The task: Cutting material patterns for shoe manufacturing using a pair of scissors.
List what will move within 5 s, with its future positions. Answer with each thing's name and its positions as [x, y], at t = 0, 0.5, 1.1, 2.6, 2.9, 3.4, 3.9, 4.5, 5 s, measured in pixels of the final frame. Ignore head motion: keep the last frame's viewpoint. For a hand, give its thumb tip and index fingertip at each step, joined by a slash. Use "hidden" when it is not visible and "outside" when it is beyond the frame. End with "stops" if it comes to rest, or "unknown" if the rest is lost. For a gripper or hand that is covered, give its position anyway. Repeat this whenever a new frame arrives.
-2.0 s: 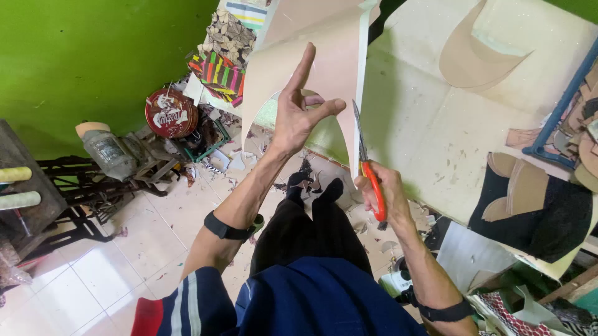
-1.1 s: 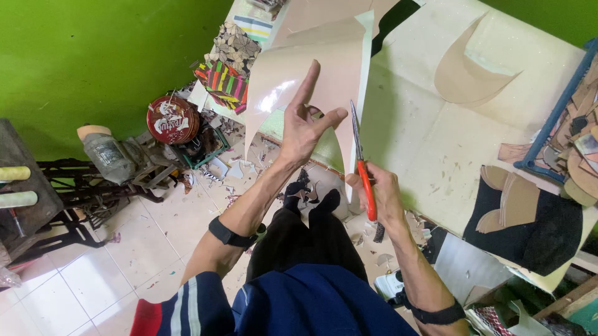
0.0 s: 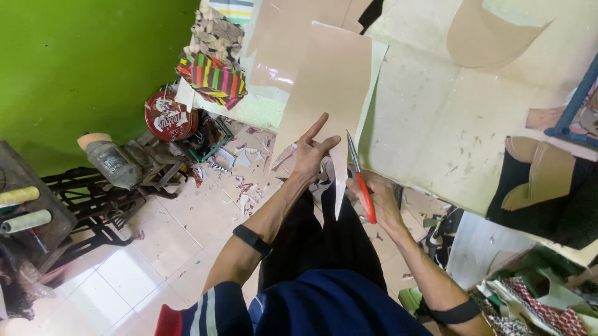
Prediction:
orange-handled scissors: [359, 175] [360, 176] [362, 179] [363, 185] [357, 179] [365, 176] [368, 163] [380, 155] [398, 150]
glossy beige material sheet: [332, 98] [346, 113] [347, 111] [368, 131] [367, 136] [374, 139] [378, 126] [392, 109] [381, 93]
left hand: [338, 140]/[327, 115] [350, 159]/[342, 135] [344, 151]/[333, 130] [337, 160]/[333, 138] [340, 166]/[336, 143] [341, 163]/[340, 139] [346, 150]/[346, 126] [353, 136]/[358, 107] [365, 124]/[377, 94]
right hand: [348, 181]/[359, 201] [352, 177]/[355, 195] [353, 181]/[360, 200] [358, 186]/[366, 211] [355, 177]/[352, 202] [360, 174]/[360, 195] [366, 161]/[356, 179] [376, 158]/[373, 173] [393, 161]/[387, 166]

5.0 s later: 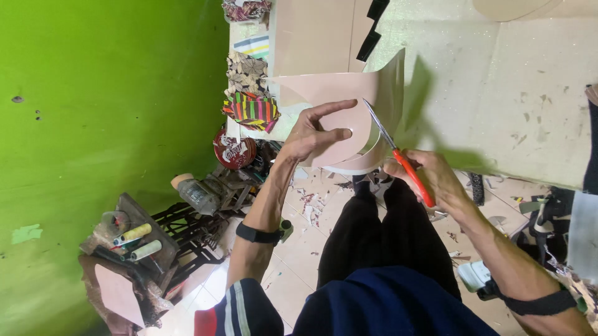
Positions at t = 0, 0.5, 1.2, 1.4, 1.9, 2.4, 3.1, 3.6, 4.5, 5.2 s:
orange-handled scissors: [395, 152] [392, 140] [393, 135] [396, 137] [387, 124] [387, 123] [381, 117] [492, 48] [529, 91] [385, 150]
glossy beige material sheet: [360, 101] [361, 94] [358, 91] [367, 89] [375, 94] [391, 80] [394, 52] [394, 52] [371, 56] [278, 50]
U-shaped beige cutout: hidden hidden hidden hidden [345, 136] [342, 135] [342, 145] [396, 82] outside outside
left hand: [347, 137]/[353, 104] [346, 134]/[352, 98] [342, 130]/[351, 95] [338, 119]/[341, 86] [344, 125]/[351, 91] [340, 129]/[345, 89] [341, 136]/[353, 100] [318, 78]/[313, 62] [340, 82]/[349, 77] [323, 76]/[281, 56]
right hand: [386, 167]/[393, 170] [381, 157]/[389, 155] [384, 160]/[407, 165] [392, 164]/[407, 166] [382, 149]/[400, 152] [391, 148]/[388, 141] [376, 144]/[390, 145] [438, 86]/[460, 71] [496, 107]/[502, 111] [376, 173]/[383, 164]

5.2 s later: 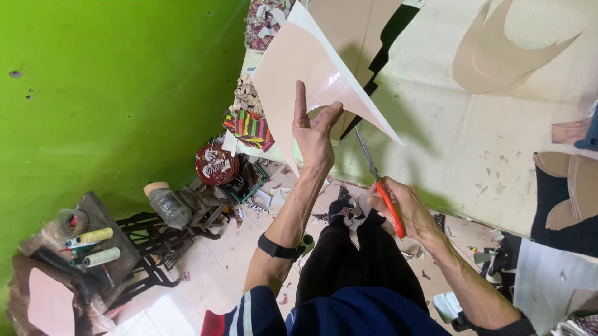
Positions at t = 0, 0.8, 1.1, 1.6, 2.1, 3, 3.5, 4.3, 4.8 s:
orange-handled scissors: [377, 182] [355, 180] [355, 174] [359, 180] [348, 181] [345, 182] [346, 174] [346, 171] [349, 177]
glossy beige material sheet: [308, 79] [276, 113] [275, 109] [278, 108] [267, 99] [273, 102] [283, 112] [309, 110] [310, 117]
left hand: [336, 108]/[300, 84] [320, 136]/[283, 109] [333, 146]/[291, 112] [328, 151]/[290, 108] [317, 148]/[288, 109] [308, 148]/[279, 107] [317, 159]/[292, 115] [319, 161]/[302, 123] [313, 165]/[298, 125]
right hand: [367, 202]/[374, 195] [341, 194]/[353, 196] [342, 186]/[351, 187] [344, 195]/[364, 202] [335, 197]/[348, 203] [331, 200]/[345, 203] [333, 193]/[345, 187] [328, 192]/[342, 175] [338, 194]/[349, 193]

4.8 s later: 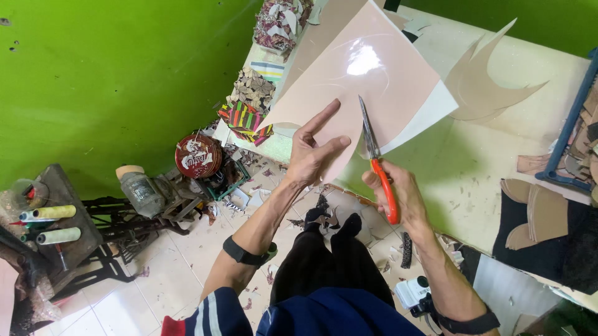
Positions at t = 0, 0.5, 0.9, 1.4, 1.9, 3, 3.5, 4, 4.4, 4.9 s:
orange-handled scissors: [375, 161] [382, 168] [372, 159] [376, 161] [381, 171] [391, 165] [402, 165] [407, 158] [417, 156] [430, 139]
glossy beige material sheet: [364, 89] [368, 94] [373, 106] [375, 111] [379, 118] [382, 126] [388, 126] [398, 127] [406, 120] [438, 131]
left hand: [347, 143]/[338, 104] [337, 138]/[335, 105] [346, 143]/[345, 114] [341, 143]/[344, 112] [337, 140]/[340, 109] [344, 145]/[356, 117] [356, 143]/[366, 116] [366, 143]/[377, 116] [374, 132]/[382, 103] [392, 136]/[403, 112]
right hand: [364, 173]/[369, 178] [369, 184]/[382, 194] [368, 170]/[363, 180] [371, 173]/[368, 183] [372, 181]/[376, 190] [382, 182]/[391, 190] [390, 181]/[403, 191] [398, 174]/[408, 183] [406, 171]/[425, 186] [458, 146]/[419, 146]

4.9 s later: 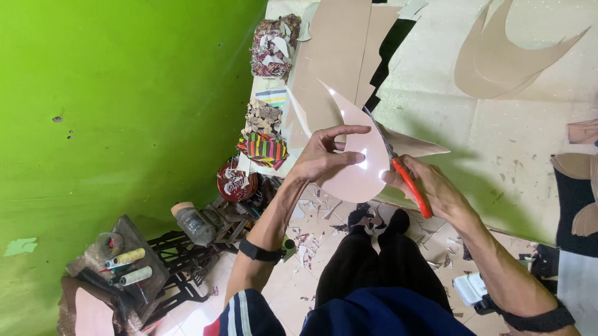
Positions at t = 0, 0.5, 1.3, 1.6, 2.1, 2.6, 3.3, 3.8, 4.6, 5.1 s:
orange-handled scissors: [395, 161] [402, 153] [548, 82] [553, 82] [514, 150] [461, 141] [359, 182] [350, 184] [355, 192] [356, 187]
glossy beige material sheet: [409, 145] [401, 132] [379, 105] [385, 111] [383, 112] [346, 79] [279, 114] [271, 130] [276, 137] [282, 141]
U-shaped beige cutout: [359, 174] [362, 167] [442, 101] [459, 79] stops
left hand: [360, 161]/[368, 132] [364, 151]/[373, 125] [358, 113]/[359, 102] [361, 129]/[370, 124] [365, 117]/[376, 115] [355, 99]/[343, 79] [324, 135]/[290, 105] [314, 149]/[279, 120] [322, 169]/[296, 126] [321, 170]/[295, 131]
right hand: [420, 167]/[391, 166] [397, 170]/[405, 174] [488, 100]/[503, 95] [516, 95]/[523, 97] [490, 163]/[499, 163] [443, 159]/[452, 151] [353, 198]/[352, 188] [339, 205]/[348, 195] [340, 209]/[360, 213] [348, 205]/[355, 203]

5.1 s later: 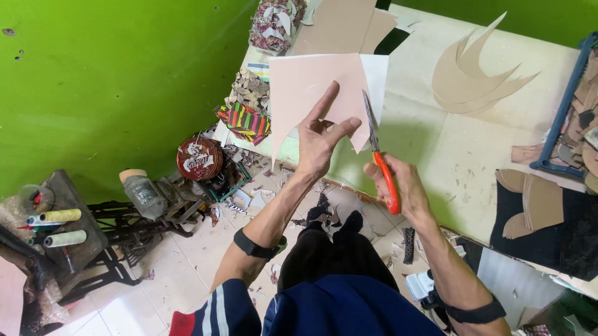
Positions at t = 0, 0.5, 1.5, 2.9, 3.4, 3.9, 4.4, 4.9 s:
orange-handled scissors: [377, 154] [381, 149] [380, 141] [386, 150] [378, 151] [381, 151] [388, 159] [384, 161]
glossy beige material sheet: [322, 91] [332, 96] [326, 94] [322, 97] [325, 104] [332, 107] [332, 109] [340, 123]
left hand: [356, 125]/[335, 85] [361, 131]/[343, 88] [355, 129]/[343, 88] [345, 140]/[340, 98] [339, 131]/[337, 101] [340, 139]/[342, 110] [334, 143]/[340, 115] [338, 140]/[343, 116]
right hand: [367, 170]/[370, 171] [367, 161]/[372, 167] [369, 156]/[373, 158] [373, 165]/[385, 175] [369, 166]/[371, 168] [369, 164]/[374, 171] [377, 177]/[394, 184] [376, 178]/[381, 183]

